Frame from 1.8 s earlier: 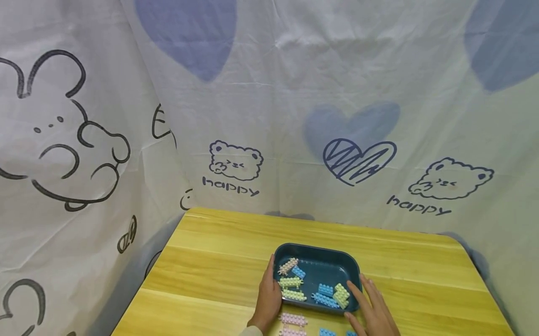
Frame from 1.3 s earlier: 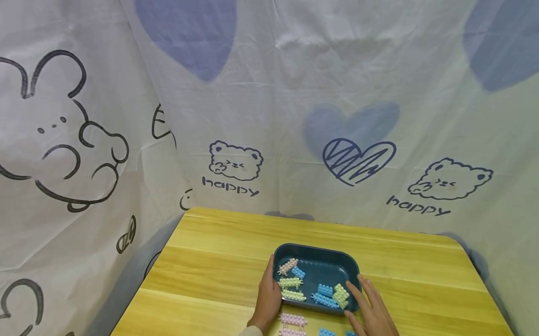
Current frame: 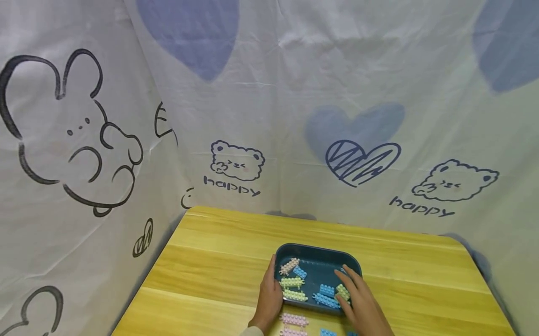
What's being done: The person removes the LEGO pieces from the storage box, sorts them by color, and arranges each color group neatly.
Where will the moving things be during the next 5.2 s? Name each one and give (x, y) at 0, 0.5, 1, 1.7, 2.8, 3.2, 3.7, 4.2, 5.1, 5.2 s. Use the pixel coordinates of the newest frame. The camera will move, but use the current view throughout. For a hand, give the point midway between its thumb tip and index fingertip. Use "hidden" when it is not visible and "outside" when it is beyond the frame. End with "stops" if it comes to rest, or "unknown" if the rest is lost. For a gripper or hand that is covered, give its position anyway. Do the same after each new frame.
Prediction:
right hand: (330, 277) (319, 272) (316, 278) (314, 286) (316, 282) (318, 279) (319, 277) (318, 275) (324, 284) (324, 284)

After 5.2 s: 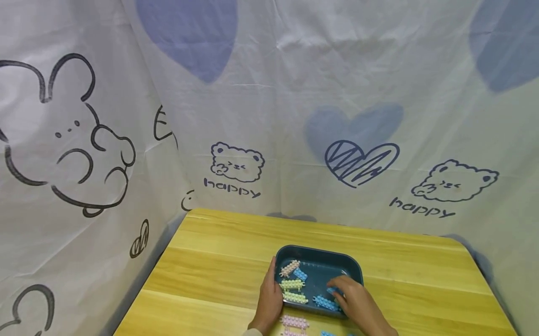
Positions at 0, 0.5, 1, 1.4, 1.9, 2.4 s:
short blue building block: (332, 290) (331, 296) (331, 302) (332, 306) (331, 312) (329, 322)
right hand: (324, 285) (324, 290) (323, 296) (325, 299) (323, 305) (319, 312)

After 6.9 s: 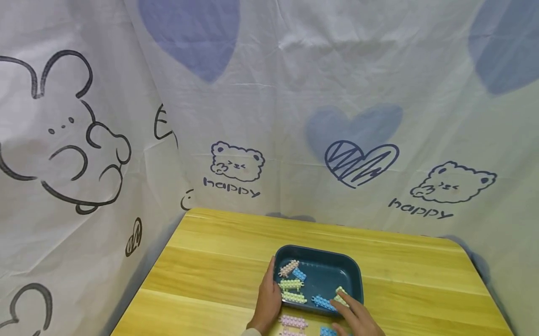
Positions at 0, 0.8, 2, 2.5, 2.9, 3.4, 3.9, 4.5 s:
right hand: (325, 305) (337, 286) (328, 277) (321, 278) (320, 281) (315, 286) (314, 290) (311, 295)

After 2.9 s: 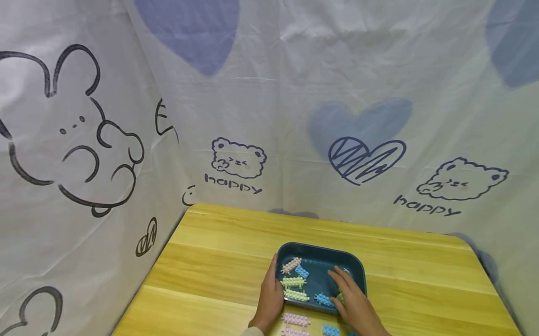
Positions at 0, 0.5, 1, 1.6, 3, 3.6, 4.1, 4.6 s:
long blue building block: (325, 301) (325, 301) (325, 301) (322, 300) (323, 294) (323, 288) stops
right hand: (323, 279) (318, 284) (317, 288) (314, 294) (315, 287) (317, 281) stops

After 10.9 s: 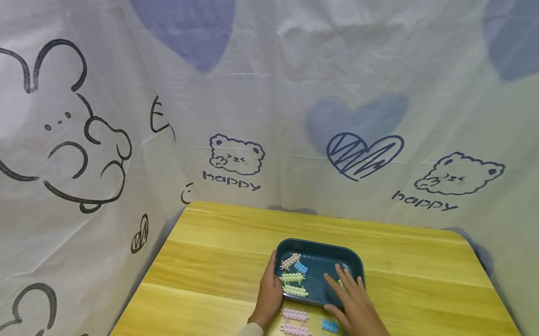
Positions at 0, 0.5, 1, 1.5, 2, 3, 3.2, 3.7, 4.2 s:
short blue building block: (301, 268) (301, 268) (301, 268) (302, 270) (303, 272) (310, 269) (310, 263) (310, 258) (316, 269)
right hand: (319, 283) (303, 267) (297, 265) (296, 265) (296, 265) (305, 264) (305, 259) (306, 254) (310, 264)

